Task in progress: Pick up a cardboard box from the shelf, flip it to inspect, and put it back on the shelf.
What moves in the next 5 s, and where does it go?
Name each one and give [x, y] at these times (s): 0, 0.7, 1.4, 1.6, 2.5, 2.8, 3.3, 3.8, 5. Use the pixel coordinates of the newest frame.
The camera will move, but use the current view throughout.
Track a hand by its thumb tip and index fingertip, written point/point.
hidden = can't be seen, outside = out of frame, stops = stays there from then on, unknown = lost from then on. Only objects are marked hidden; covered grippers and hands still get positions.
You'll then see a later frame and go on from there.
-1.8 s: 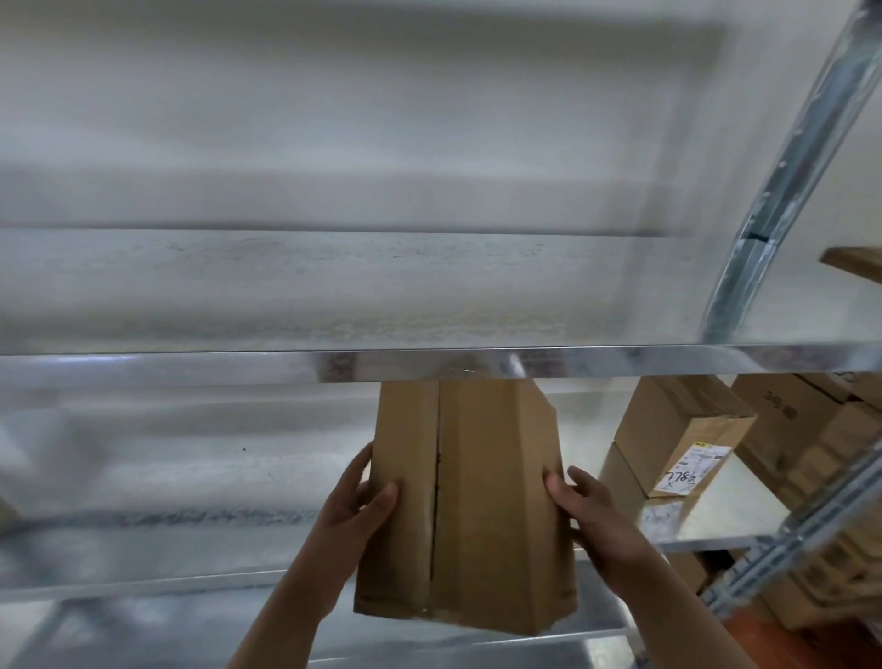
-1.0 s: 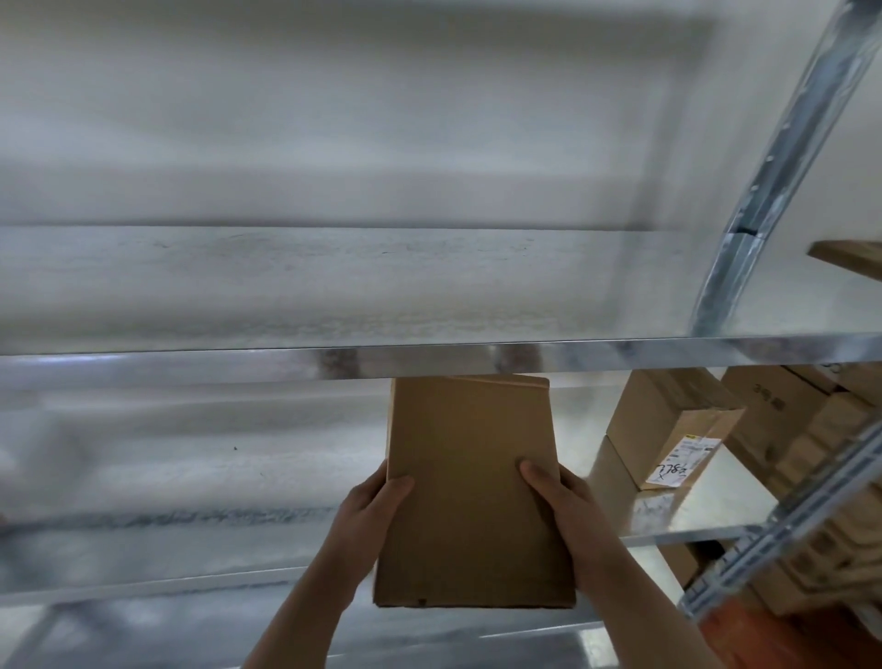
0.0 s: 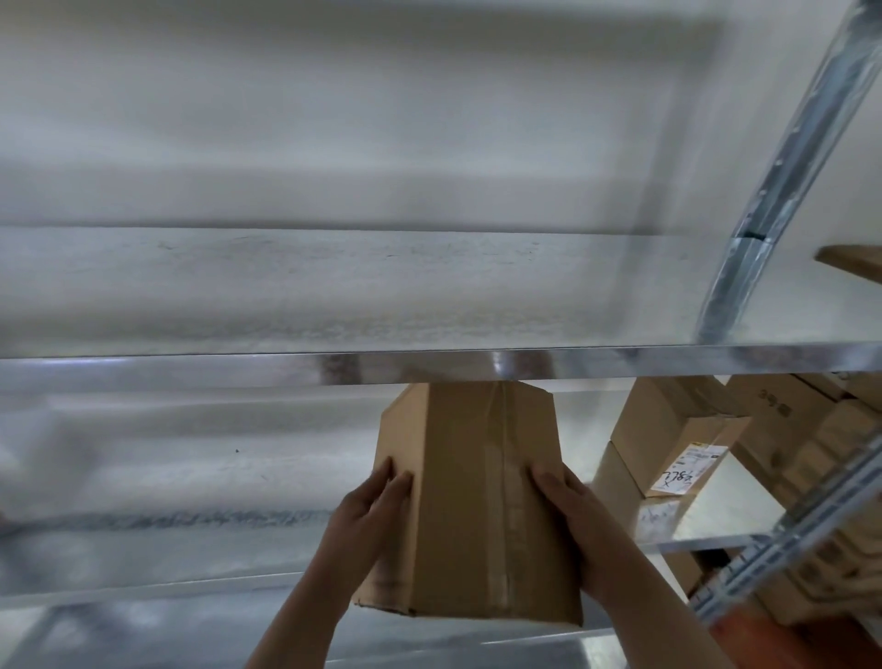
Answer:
large cardboard box with blue-and-white label: [471, 501] [476, 491] [449, 518] [442, 534] [462, 493] [457, 490] [460, 524] [468, 508] [454, 495]
left hand: [410, 463]/[395, 450] [433, 453]/[428, 444] [376, 495]/[386, 471] [374, 530]/[386, 481] [420, 499]/[406, 444] [417, 494]/[398, 446] [371, 443]/[389, 451] [375, 440]/[396, 447] [351, 438]/[390, 462]
right hand: [530, 465]/[517, 462] [541, 453]/[516, 463] [511, 476]/[511, 477] [518, 522]/[516, 461] [503, 493]/[499, 455] [490, 478]/[497, 440] [538, 426]/[499, 453] [560, 408]/[508, 440] [526, 439]/[493, 444]

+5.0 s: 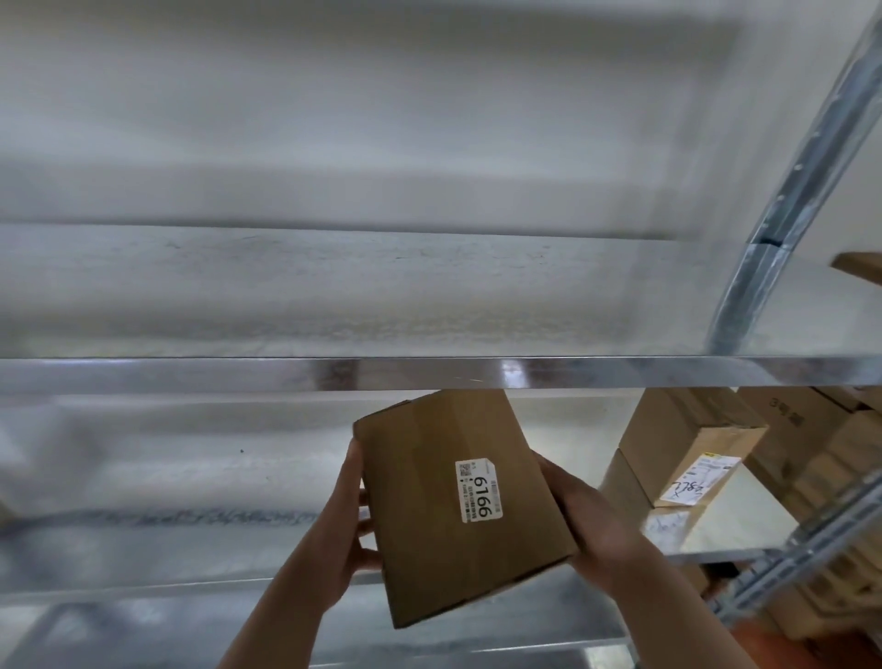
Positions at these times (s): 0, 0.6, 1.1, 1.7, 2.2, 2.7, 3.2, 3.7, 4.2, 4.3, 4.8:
large cardboard box with blue-and-white label: [462, 503] [455, 507] [455, 510] [524, 478] [541, 444] [532, 443] stops
small cardboard box with handwritten 7786 label: [689, 446] [689, 446] [689, 446] [689, 446] [689, 446] [689, 446] [689, 446] [689, 446] [725, 470] [729, 472] [728, 525]
left hand: [358, 444]/[396, 469] [351, 511]/[367, 489] [358, 468]/[398, 483] [445, 416]/[468, 427] [495, 406]/[505, 407] [457, 428]/[460, 420] [594, 516]/[599, 512] [667, 439]/[669, 423] [696, 418]/[714, 420] [694, 416]/[716, 421] [697, 467]/[705, 485]
right hand: [536, 449]/[502, 452] [528, 470]/[518, 464] [538, 478]/[532, 457] [613, 404]/[581, 424] [592, 400]/[581, 409] [601, 411]/[601, 418] [718, 516]/[703, 497] [771, 442]/[756, 434] [762, 433]/[731, 435] [763, 442]/[736, 436] [780, 496]/[707, 498]

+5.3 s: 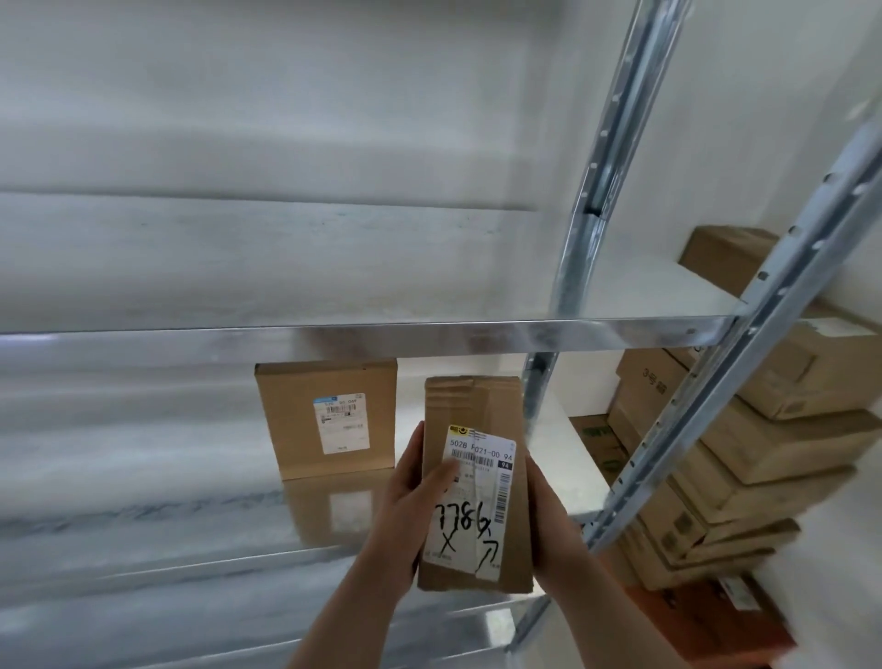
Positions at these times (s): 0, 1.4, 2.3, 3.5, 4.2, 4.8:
small cardboard box with handwritten 7786 label: [475, 484] [489, 453] [498, 456] [499, 454] [487, 456] [494, 437]
left hand: [461, 466]/[459, 434] [441, 440]/[465, 441] [452, 438]/[488, 446] [438, 412]/[474, 429] [432, 437]/[451, 425] [439, 437]/[457, 438]
right hand: [523, 445]/[474, 462] [551, 429]/[517, 444] [547, 435]/[531, 425] [552, 444]/[537, 411] [565, 434]/[539, 417] [564, 441]/[530, 440]

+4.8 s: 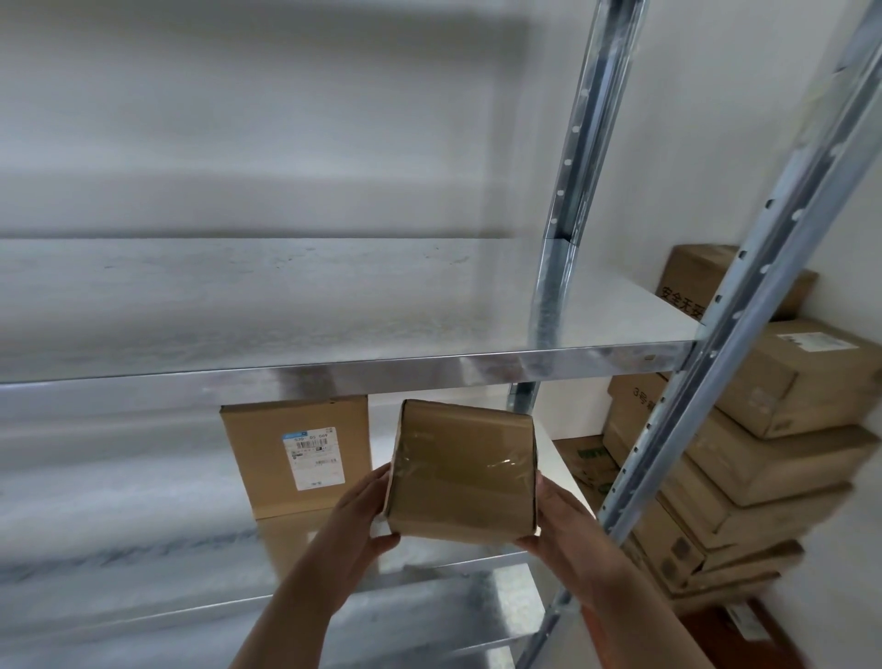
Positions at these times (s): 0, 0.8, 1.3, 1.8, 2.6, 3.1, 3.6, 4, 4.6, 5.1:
small cardboard box with handwritten 7786 label: [462, 470] [469, 486] [460, 490] [461, 485] [478, 497] [457, 495] [461, 500] [463, 491] [473, 508] [466, 505]
left hand: [401, 474]/[421, 473] [393, 471]/[412, 449] [393, 439]/[406, 425] [412, 464]/[419, 465] [458, 537]/[436, 456] [415, 524]/[427, 462] [435, 503]/[424, 449] [426, 485]/[429, 454] [454, 515]/[435, 455] [445, 490]/[436, 465]
right hand: [533, 472]/[500, 472] [543, 436]/[501, 439] [526, 435]/[499, 431] [500, 455]/[483, 459] [489, 500]/[467, 487] [525, 471]/[498, 471] [490, 501]/[493, 458] [500, 471]/[499, 449] [483, 499]/[474, 478] [512, 474]/[489, 464]

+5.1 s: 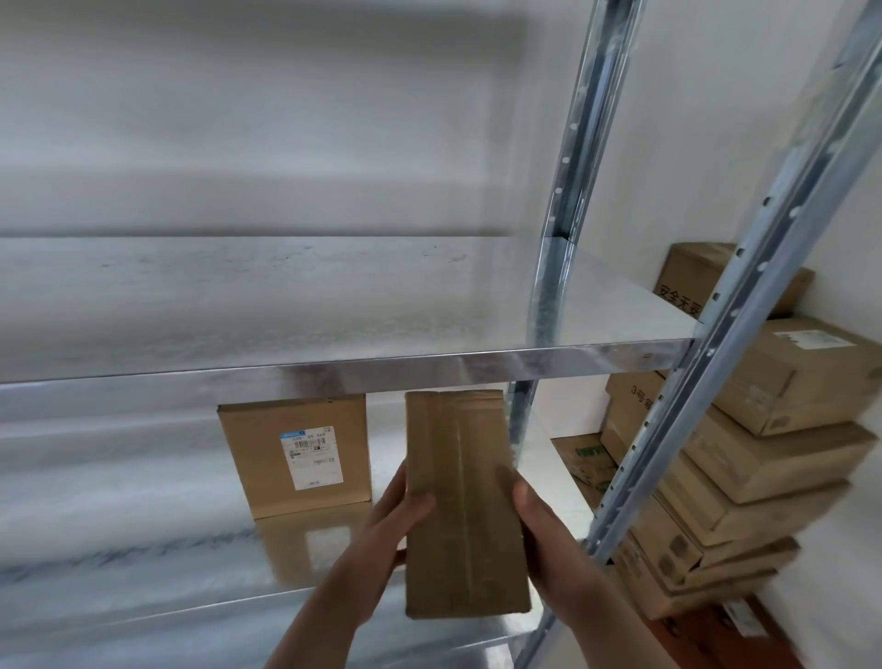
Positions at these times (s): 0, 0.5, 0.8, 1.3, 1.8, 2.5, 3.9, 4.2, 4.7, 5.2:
small cardboard box with handwritten 7786 label: [464, 503] [466, 503] [465, 506] [455, 491] [467, 489] [467, 509] [469, 481] [454, 475] [452, 476] [482, 469]
left hand: [443, 489]/[435, 463] [432, 490]/[422, 463] [435, 512]/[424, 470] [411, 536]/[419, 478] [436, 494]/[415, 442] [401, 449]/[424, 461] [424, 459]/[419, 426] [399, 486]/[393, 438] [382, 526]/[390, 433] [433, 439]/[461, 433]
right hand: [510, 473]/[487, 463] [499, 492]/[504, 451] [496, 493]/[501, 446] [532, 465]/[505, 453] [491, 487]/[498, 453] [533, 449]/[503, 449] [510, 466]/[499, 449] [527, 446]/[494, 449] [509, 461]/[490, 454] [514, 455]/[503, 430]

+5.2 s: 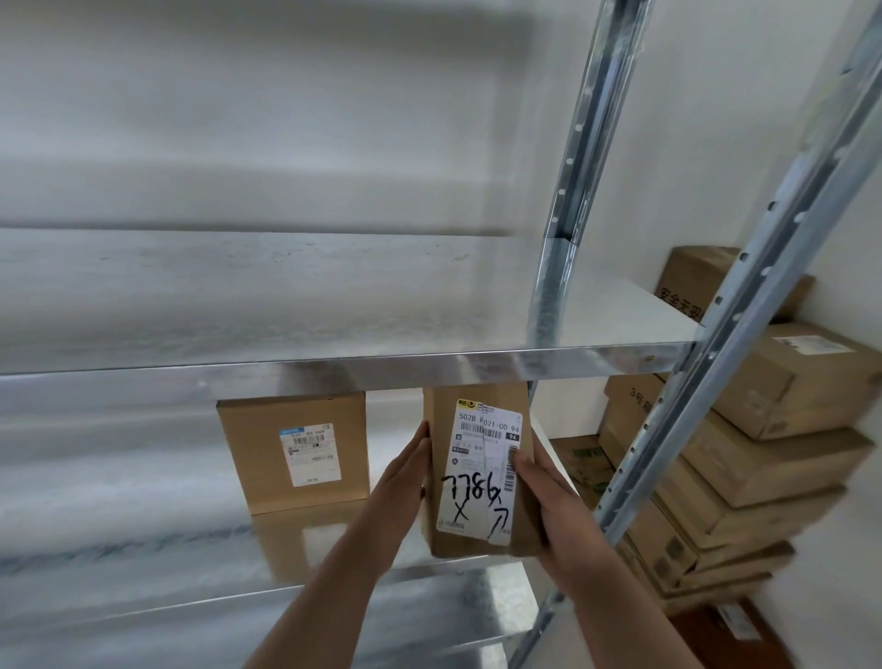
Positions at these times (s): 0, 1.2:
small cardboard box with handwritten 7786 label: [481, 469] [493, 439]
left hand: [433, 438]/[461, 433] [480, 433]/[464, 404]

